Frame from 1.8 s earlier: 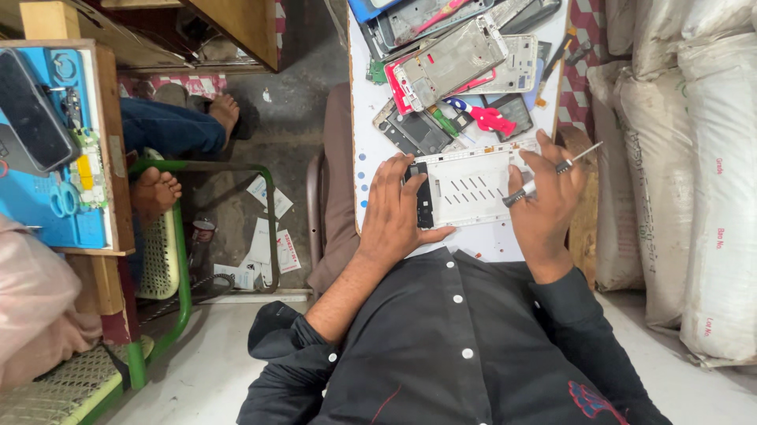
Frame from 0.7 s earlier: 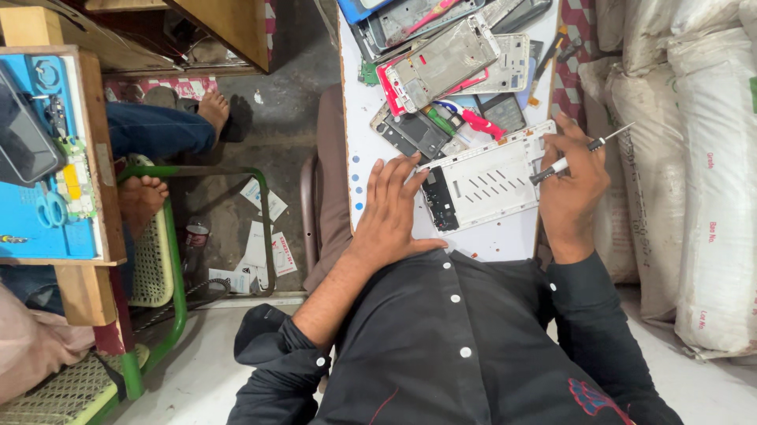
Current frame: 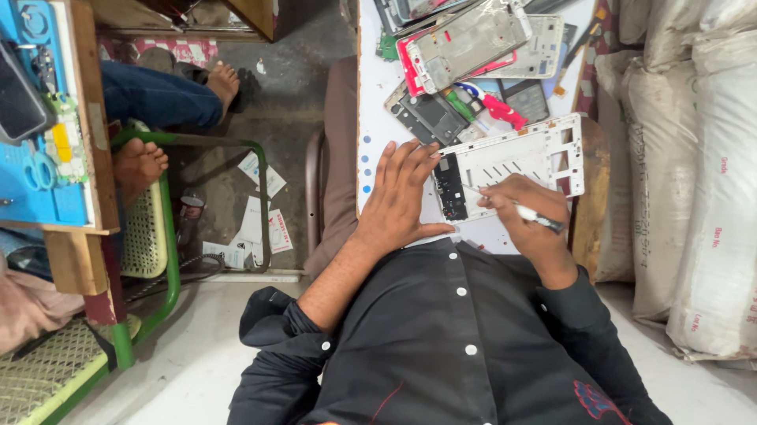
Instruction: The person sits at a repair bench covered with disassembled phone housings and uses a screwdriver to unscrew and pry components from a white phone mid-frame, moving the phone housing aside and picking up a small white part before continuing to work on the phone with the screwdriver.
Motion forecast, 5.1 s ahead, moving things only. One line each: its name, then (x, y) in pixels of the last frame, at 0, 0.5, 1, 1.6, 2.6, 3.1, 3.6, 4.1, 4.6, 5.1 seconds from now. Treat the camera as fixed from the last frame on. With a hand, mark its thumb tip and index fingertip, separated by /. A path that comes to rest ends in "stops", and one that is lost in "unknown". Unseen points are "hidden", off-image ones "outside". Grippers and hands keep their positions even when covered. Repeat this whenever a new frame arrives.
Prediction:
black and white screwdriver: (520, 210) (497, 202) (492, 174) (483, 189) (492, 183) (485, 190) (478, 194) (476, 195) (486, 162) (481, 167)
left hand: (453, 232)/(434, 154) (447, 230)/(431, 152) (444, 229)/(434, 156) (448, 228)/(438, 156) (450, 227)/(440, 157) (450, 228)/(439, 157) (447, 231)/(436, 159) (444, 231)/(434, 162) (435, 237)/(420, 173) (434, 245)/(419, 178)
right hand: (494, 194)/(488, 188) (471, 199)/(473, 187) (477, 180)/(529, 146) (472, 190)/(502, 182) (481, 185)/(530, 167) (475, 189)/(512, 180) (468, 193)/(504, 186) (467, 191)/(506, 184) (471, 167)/(518, 126) (469, 176)/(507, 124)

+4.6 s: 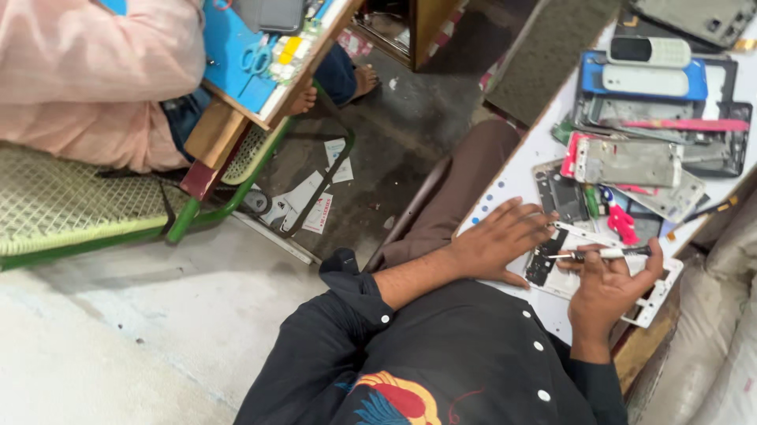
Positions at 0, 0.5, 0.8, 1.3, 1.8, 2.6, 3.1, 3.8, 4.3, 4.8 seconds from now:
right hand: (589, 250)/(647, 241) (589, 255)/(641, 235) (595, 258)/(647, 238) (593, 258)/(644, 242) (592, 256)/(643, 242) (593, 257)/(641, 240) (591, 255)/(640, 241) (591, 250)/(640, 236) (594, 247)/(643, 233) (590, 239)/(636, 226)

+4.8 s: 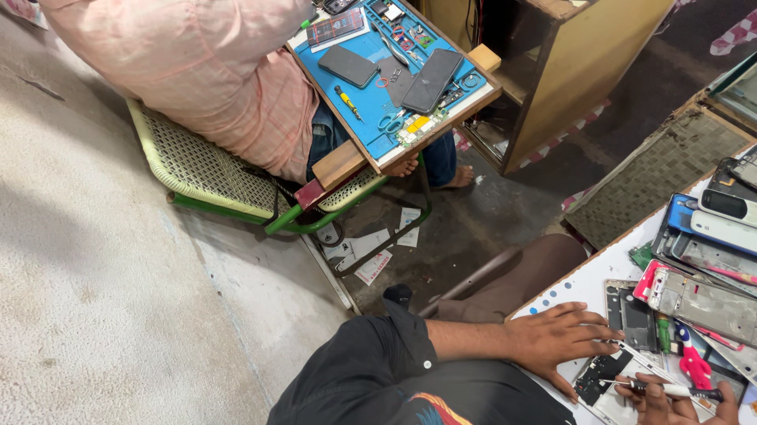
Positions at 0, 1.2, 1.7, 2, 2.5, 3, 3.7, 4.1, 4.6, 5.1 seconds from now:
right hand: (655, 368)/(712, 374) (658, 363)/(646, 364) (657, 362)/(643, 363) (657, 361)/(642, 361) (656, 364)/(664, 359) (653, 366)/(700, 367) (657, 375)/(716, 382) (653, 384)/(716, 390) (650, 388)/(658, 383) (643, 392)/(653, 393)

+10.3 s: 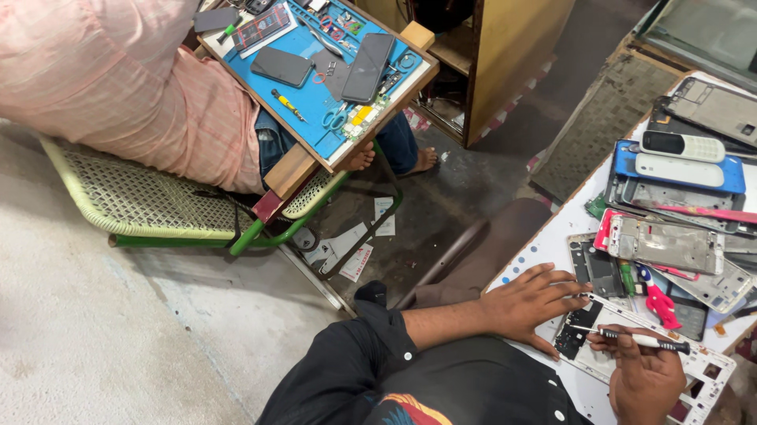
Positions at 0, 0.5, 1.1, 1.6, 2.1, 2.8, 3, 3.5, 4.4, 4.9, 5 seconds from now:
black and white screwdriver: (635, 339) (634, 340) (632, 339) (631, 338) (631, 337) (656, 344) (666, 348) (673, 358) (633, 347) (628, 342) (628, 341)
left hand: (554, 362)/(586, 301) (554, 363)/(583, 303) (551, 360)/(581, 302) (551, 359)/(582, 300) (551, 358)/(583, 299) (563, 349)/(596, 294) (563, 350)/(600, 290) (564, 351)/(602, 286) (564, 354)/(591, 288) (560, 358)/(588, 292) (558, 358)/(587, 293)
right hand: (626, 334)/(622, 331) (622, 326)/(615, 334) (622, 327)/(616, 333) (621, 333)/(620, 335) (621, 334)/(621, 335) (648, 329)/(649, 330) (663, 337)/(666, 337) (666, 350)/(664, 344) (656, 339)/(635, 337) (650, 339)/(617, 329) (649, 340)/(617, 330)

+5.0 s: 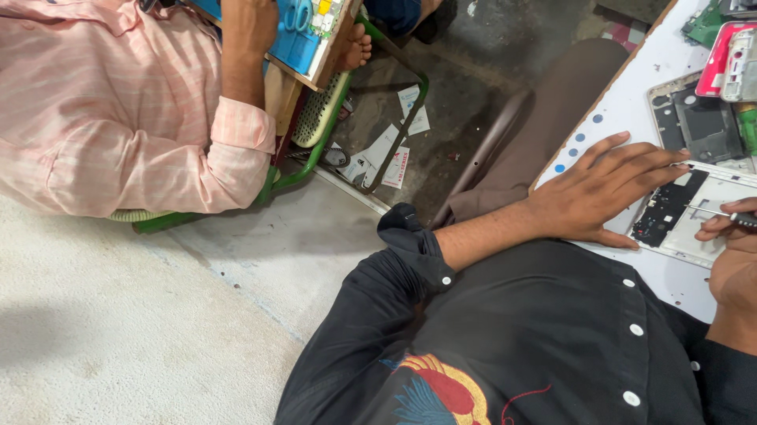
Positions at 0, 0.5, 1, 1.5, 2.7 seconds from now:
right hand: outside/(724, 205) outside/(723, 206) outside/(749, 216) outside/(751, 220) outside/(745, 208)

